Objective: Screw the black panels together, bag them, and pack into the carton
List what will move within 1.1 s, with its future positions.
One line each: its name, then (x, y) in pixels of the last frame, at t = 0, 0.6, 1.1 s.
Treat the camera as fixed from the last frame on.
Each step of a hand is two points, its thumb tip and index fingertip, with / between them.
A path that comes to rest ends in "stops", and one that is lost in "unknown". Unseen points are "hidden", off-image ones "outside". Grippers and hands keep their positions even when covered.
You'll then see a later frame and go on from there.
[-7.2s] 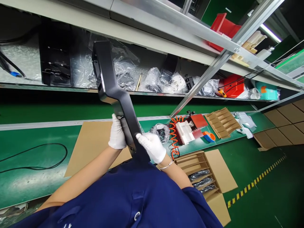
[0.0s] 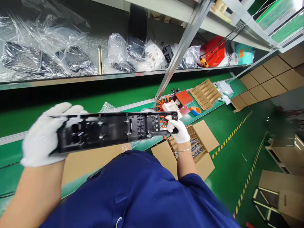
long black panel assembly: (121, 129) (168, 143) (159, 143)
clear plastic bag: (109, 109) (115, 122) (118, 116)
left hand: (75, 116)/(72, 108) (138, 143)/(136, 140) (136, 124)/(135, 127)
right hand: (172, 120)/(169, 120) (191, 158)/(195, 157) (176, 152)/(180, 151)

